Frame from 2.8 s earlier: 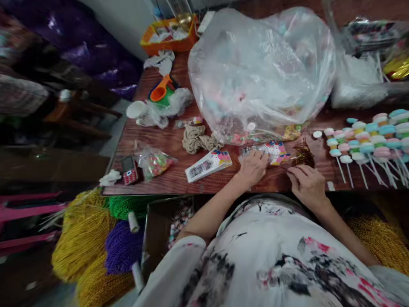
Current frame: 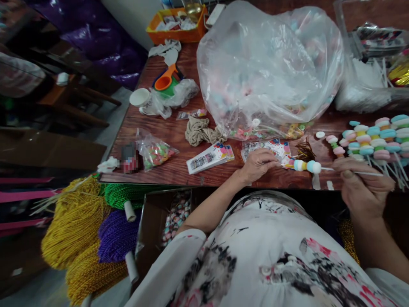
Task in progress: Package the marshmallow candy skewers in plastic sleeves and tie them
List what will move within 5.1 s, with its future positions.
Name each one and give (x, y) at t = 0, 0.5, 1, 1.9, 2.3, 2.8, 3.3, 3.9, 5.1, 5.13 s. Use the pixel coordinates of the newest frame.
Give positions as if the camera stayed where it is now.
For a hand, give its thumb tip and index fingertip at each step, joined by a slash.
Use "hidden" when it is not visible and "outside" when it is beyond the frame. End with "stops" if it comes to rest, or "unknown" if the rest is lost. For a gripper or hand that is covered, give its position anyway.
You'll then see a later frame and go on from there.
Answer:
marshmallow skewer with blue and yellow pieces: hidden (299, 165) (288, 168) (280, 177) (279, 175) (280, 178) (276, 180) (277, 182) (252, 201) (252, 203)
printed clear plastic sleeve: (273, 160) (277, 166) (279, 170) (282, 175) (280, 173) (281, 176) (276, 180) (277, 181) (252, 202) (251, 203)
left hand: (280, 165)/(278, 165) (299, 185)/(290, 175) (298, 189)/(291, 172) (302, 196)/(285, 185) (295, 189)/(291, 179) (298, 192)/(292, 178) (289, 173)/(287, 178) (281, 167)/(284, 166) (274, 193)/(265, 198) (275, 196)/(265, 201)

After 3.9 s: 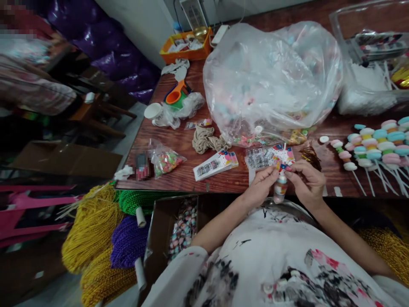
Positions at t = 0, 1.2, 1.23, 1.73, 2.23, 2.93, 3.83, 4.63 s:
marshmallow skewer with blue and yellow pieces: (280, 188) (254, 207) (254, 208) (270, 180) (266, 180) stops
printed clear plastic sleeve: (280, 186) (256, 207) (255, 209) (270, 180) (266, 180) stops
left hand: (283, 172)/(287, 171) (278, 198)/(269, 204) (279, 202)/(270, 207) (280, 172)/(279, 177) (279, 167)/(277, 169) (282, 169)/(279, 172) (282, 168)/(281, 172) (276, 164)/(275, 169)
right hand: (286, 173)/(287, 176) (284, 199)/(274, 196) (284, 200)/(275, 199) (313, 148)/(307, 148) (316, 146)/(306, 144) (314, 154)/(315, 154) (316, 147)/(319, 142) (303, 139)/(303, 138)

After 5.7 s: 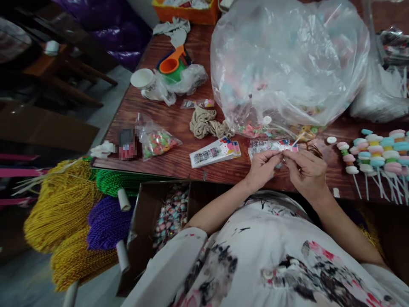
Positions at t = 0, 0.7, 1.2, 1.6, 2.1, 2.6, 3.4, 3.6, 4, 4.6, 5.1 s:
marshmallow skewer with blue and yellow pieces: (277, 166) (273, 172) (278, 180) (268, 202) (268, 193) (269, 153) (256, 165) (180, 200) hidden hidden hidden
marshmallow skewer with pink and green pieces: (348, 158) (348, 158) (348, 158) (348, 158) (348, 158) (348, 158) (348, 158) (348, 158) (348, 158) (348, 158) (364, 152)
printed clear plastic sleeve: (277, 166) (273, 172) (279, 179) (269, 203) (269, 194) (271, 155) (255, 167) (182, 200) hidden hidden hidden
gold twist tie: (283, 156) (286, 160) (290, 166) (292, 206) (286, 202) (286, 177) (253, 189) (193, 203) hidden hidden hidden
left hand: (286, 157)/(285, 157) (289, 157)/(284, 161) (301, 175)/(288, 179) (294, 217)/(287, 212) (275, 193)/(272, 180) (301, 162)/(301, 152) (256, 174)/(259, 170) (187, 200)/(189, 198) (276, 171)/(281, 165) (281, 154)/(281, 155) (276, 152)/(273, 155)
right hand: (287, 161)/(279, 155) (290, 165)/(291, 159) (293, 176)/(292, 179) (304, 217)/(294, 218) (289, 207)/(290, 210) (292, 166)/(295, 176) (253, 196)/(259, 197) (258, 194)/(253, 191) (311, 170)/(308, 170) (353, 172)/(354, 171) (361, 182)/(359, 180)

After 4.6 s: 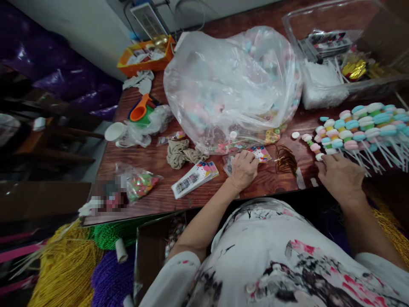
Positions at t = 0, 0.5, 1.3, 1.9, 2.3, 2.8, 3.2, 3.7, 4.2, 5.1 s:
marshmallow skewer with pink and green pieces: (314, 147) (322, 142) (278, 158) (277, 164) (274, 170) (267, 170) (261, 174) (262, 180) (259, 171) (256, 171)
printed clear plastic sleeve: (252, 158) (252, 159) (248, 162) (249, 163) (249, 165) (251, 165) (245, 168) (243, 171) (247, 167) (243, 169)
left hand: (256, 163)/(256, 163) (250, 162)/(248, 166) (248, 164)/(245, 168) (250, 166)/(248, 170) (252, 169)/(250, 171) (253, 172)/(259, 162) (272, 191)/(265, 177) (267, 196)/(275, 167) (253, 187)/(246, 154) (242, 176)/(246, 170)
right hand: (322, 161)/(324, 160) (332, 168)/(331, 167) (311, 171)/(305, 169) (316, 173)/(308, 171) (312, 177)/(301, 175) (304, 178)/(294, 177) (293, 173)/(286, 174) (290, 171)/(286, 173) (293, 169)/(286, 169) (287, 169)/(287, 173)

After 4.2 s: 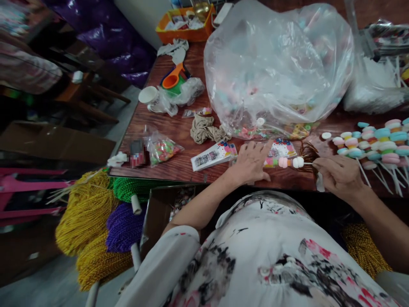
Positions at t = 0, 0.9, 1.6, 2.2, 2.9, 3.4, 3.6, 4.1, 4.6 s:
marshmallow skewer with pink and green pieces: (281, 162) (278, 161) (273, 165) (270, 167) (272, 171) (277, 163) (282, 169) (274, 163) (274, 164)
printed clear plastic sleeve: (271, 154) (266, 156) (266, 163) (273, 167) (276, 171) (279, 162) (283, 168) (275, 161) (274, 162)
left hand: (269, 176)/(270, 142) (261, 163)/(266, 158) (269, 169)/(270, 167) (284, 178)/(277, 171) (280, 178)/(277, 177) (293, 177)/(289, 165) (295, 158)/(296, 156) (283, 142)/(276, 145) (278, 150)/(280, 148)
right hand: (320, 166)/(312, 166) (314, 165)/(312, 169) (308, 170)/(306, 174) (294, 165)/(294, 170) (289, 173)/(291, 179) (309, 157)/(301, 157) (311, 135)/(306, 138) (291, 138)/(283, 130) (281, 150)/(280, 150)

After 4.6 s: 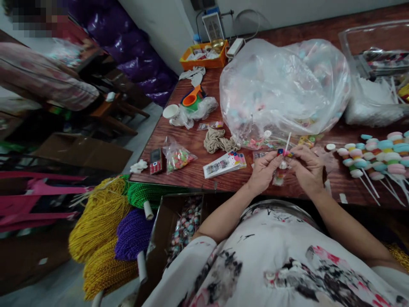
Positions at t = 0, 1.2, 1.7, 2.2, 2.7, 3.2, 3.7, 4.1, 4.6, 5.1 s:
marshmallow skewer with pink and green pieces: (281, 171) (275, 161) (274, 166) (273, 171) (272, 176) (270, 176) (281, 176) (278, 175) stops
printed clear plastic sleeve: (281, 169) (276, 159) (275, 165) (274, 170) (272, 176) (270, 176) (281, 176) (278, 175) stops
gold twist tie: hidden hidden hidden hidden hidden (318, 161) (297, 162) (292, 161) (299, 160) (283, 161)
left hand: (285, 157)/(287, 157) (278, 167)/(280, 170) unknown
right hand: (287, 158)/(286, 158) (285, 163)/(282, 164) (320, 146)/(314, 143) (307, 151)/(313, 155) (327, 176)/(325, 176) (325, 169)/(323, 171) (301, 164)/(298, 166) (293, 166)/(290, 169) (304, 168)/(300, 166) (292, 168)/(279, 162)

